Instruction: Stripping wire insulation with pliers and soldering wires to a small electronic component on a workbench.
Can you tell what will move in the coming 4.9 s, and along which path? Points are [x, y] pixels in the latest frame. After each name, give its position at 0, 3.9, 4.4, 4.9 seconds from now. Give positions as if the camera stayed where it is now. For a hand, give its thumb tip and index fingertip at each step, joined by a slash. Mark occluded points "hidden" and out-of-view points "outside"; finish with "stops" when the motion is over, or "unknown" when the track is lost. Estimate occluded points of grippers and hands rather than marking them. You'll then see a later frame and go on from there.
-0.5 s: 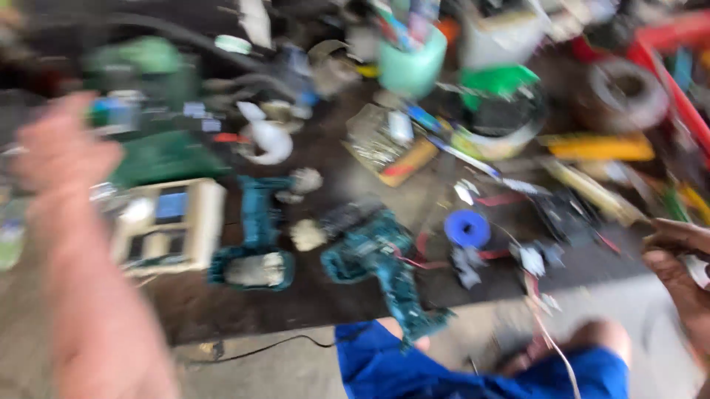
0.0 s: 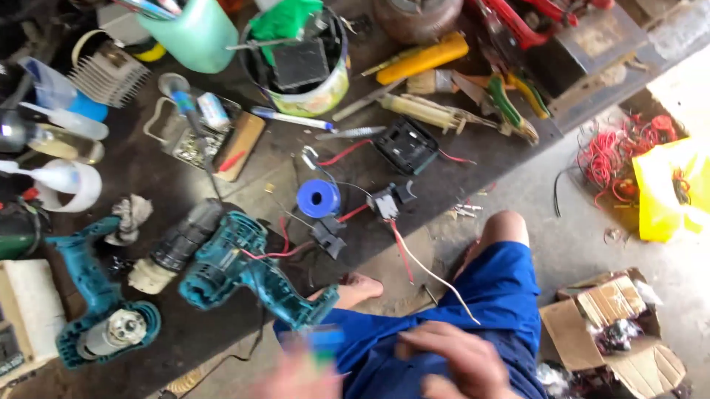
blue-handled soldering iron: [184, 104] [184, 104] [172, 97] [485, 173]
right hand: [433, 383]/[408, 337] [320, 132]/[315, 75] [149, 115]/[135, 78] [513, 223]/[515, 217]

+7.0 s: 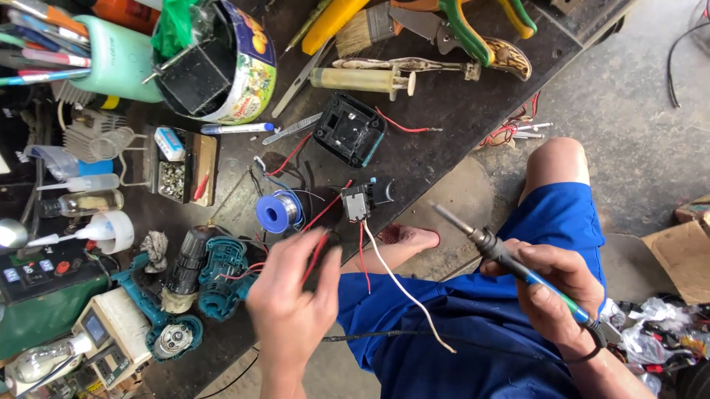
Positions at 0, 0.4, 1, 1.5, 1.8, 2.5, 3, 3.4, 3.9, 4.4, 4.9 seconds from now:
blue-handled soldering iron: [510, 264] [481, 275] [481, 282] [470, 286] [468, 280] [463, 281] [473, 282] [433, 195] [407, 205] stops
trigger switch with white wire: [359, 201] [359, 201] [369, 224] [379, 222] [382, 220] [386, 219] [383, 215] [369, 199] [362, 193] stops
red wire lead: [363, 257] [349, 250] [331, 237] [342, 239] [347, 238] [352, 244] [342, 240] [325, 223] [292, 240] [328, 229] [333, 235]
left hand: [334, 250]/[324, 233] [366, 239]/[351, 246] [344, 228]/[335, 244] [352, 233]/[343, 246] [356, 232]/[346, 245] [361, 234]/[351, 248] [360, 232]/[345, 243] [347, 213]/[333, 224] [308, 242]/[291, 225] [329, 245]/[318, 232] [343, 226]/[338, 233]
right hand: [537, 293]/[524, 259] [482, 291]/[481, 268] [471, 292]/[477, 270] [448, 287]/[458, 273] [444, 282]/[456, 269] [447, 283]/[458, 270] [462, 288]/[473, 268] [399, 223]/[413, 199] [390, 215]/[390, 208] [382, 211]/[390, 204] [387, 210]/[391, 204]

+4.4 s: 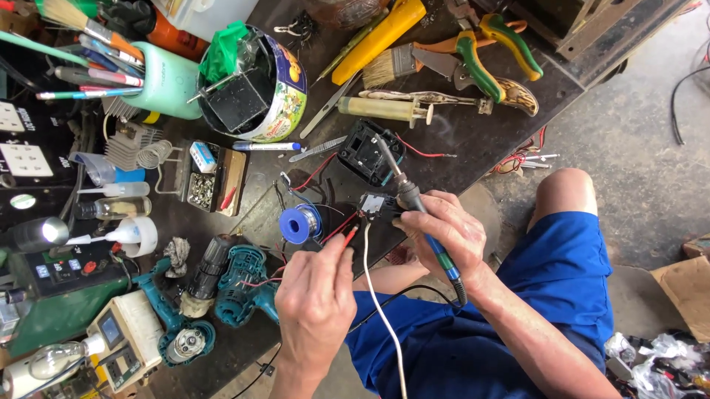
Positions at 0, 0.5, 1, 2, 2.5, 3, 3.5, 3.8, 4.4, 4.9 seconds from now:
blue-handled soldering iron: [419, 213] [420, 215] [421, 212] [414, 200] [422, 208] [428, 207] [439, 202] [436, 202] [439, 202] [438, 207]
trigger switch with white wire: [375, 205] [381, 204] [385, 202] [392, 197] [390, 210] [396, 209] [402, 206] [413, 204] stops
red wire lead: [347, 238] [355, 242] [358, 243] [358, 235] [357, 237] [358, 232] [351, 226] [357, 207] [339, 225] [287, 208]
left hand: [348, 251]/[340, 239] [362, 235]/[358, 240] [366, 232]/[363, 243] [370, 227]/[366, 236] [373, 232]/[367, 237] [379, 224]/[368, 233] [374, 220]/[367, 228] [348, 213]/[352, 202] [332, 225]/[331, 212] [333, 214]/[333, 205]
right hand: [399, 224]/[406, 216] [403, 222]/[407, 217] [412, 220]/[408, 212] [425, 226]/[400, 209] [432, 226]/[408, 215] [440, 228]/[410, 212] [445, 223]/[422, 208] [443, 218]/[421, 206] [442, 220]/[424, 209] [444, 224]/[420, 212]

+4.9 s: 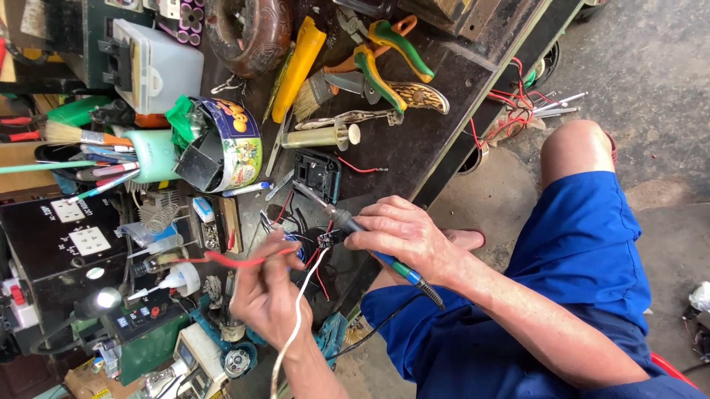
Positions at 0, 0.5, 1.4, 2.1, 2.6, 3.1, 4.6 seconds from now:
blue-handled soldering iron: [361, 233] [357, 231] [375, 231] [398, 275] [389, 269] [386, 282] [380, 284]
red wire lead: [233, 262] [260, 206] [269, 196] [278, 204] [283, 203] [287, 203] [266, 243]
left hand: [279, 254]/[278, 245] [294, 250]/[303, 243] [295, 247]/[308, 239] [294, 254]/[307, 245] stops
right hand: [364, 250]/[347, 240] [360, 251]/[346, 239] [368, 254]/[365, 243] [381, 281]/[380, 259] [373, 271]/[371, 255] [367, 281]/[370, 269] [363, 284]/[368, 273]

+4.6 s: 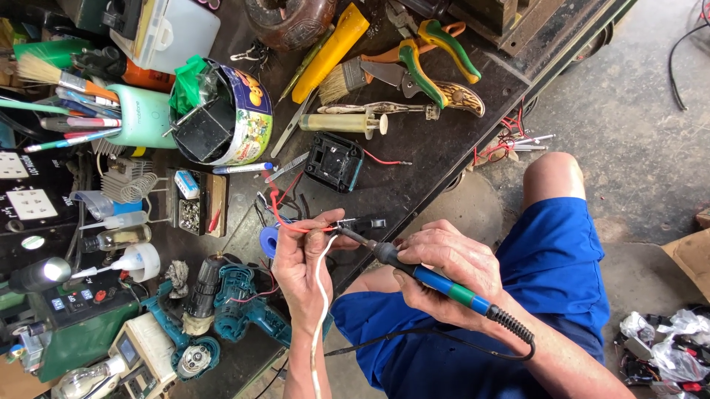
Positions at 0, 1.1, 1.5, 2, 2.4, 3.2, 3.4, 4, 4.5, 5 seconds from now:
blue-handled soldering iron: [413, 268] [416, 268] [420, 268] [415, 265] [416, 262] [428, 266] [445, 252] [402, 230] stops
right hand: [392, 268]/[402, 256] [394, 270]/[405, 256] [400, 269]/[411, 255] [395, 263]/[406, 251] [396, 263]/[406, 249] [407, 271]/[420, 251] [430, 263]/[436, 239] [380, 240]/[391, 228] [381, 238]/[390, 227] [372, 238]/[387, 226]

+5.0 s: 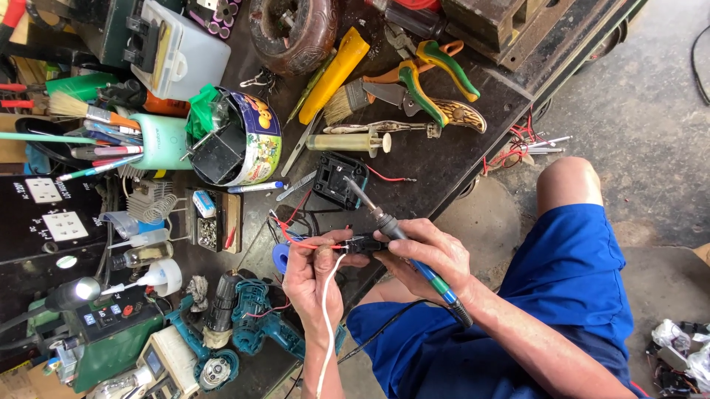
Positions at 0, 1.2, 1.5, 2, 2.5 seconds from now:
red wire lead: [292, 239] [292, 240] [290, 241] [292, 244] [289, 280]

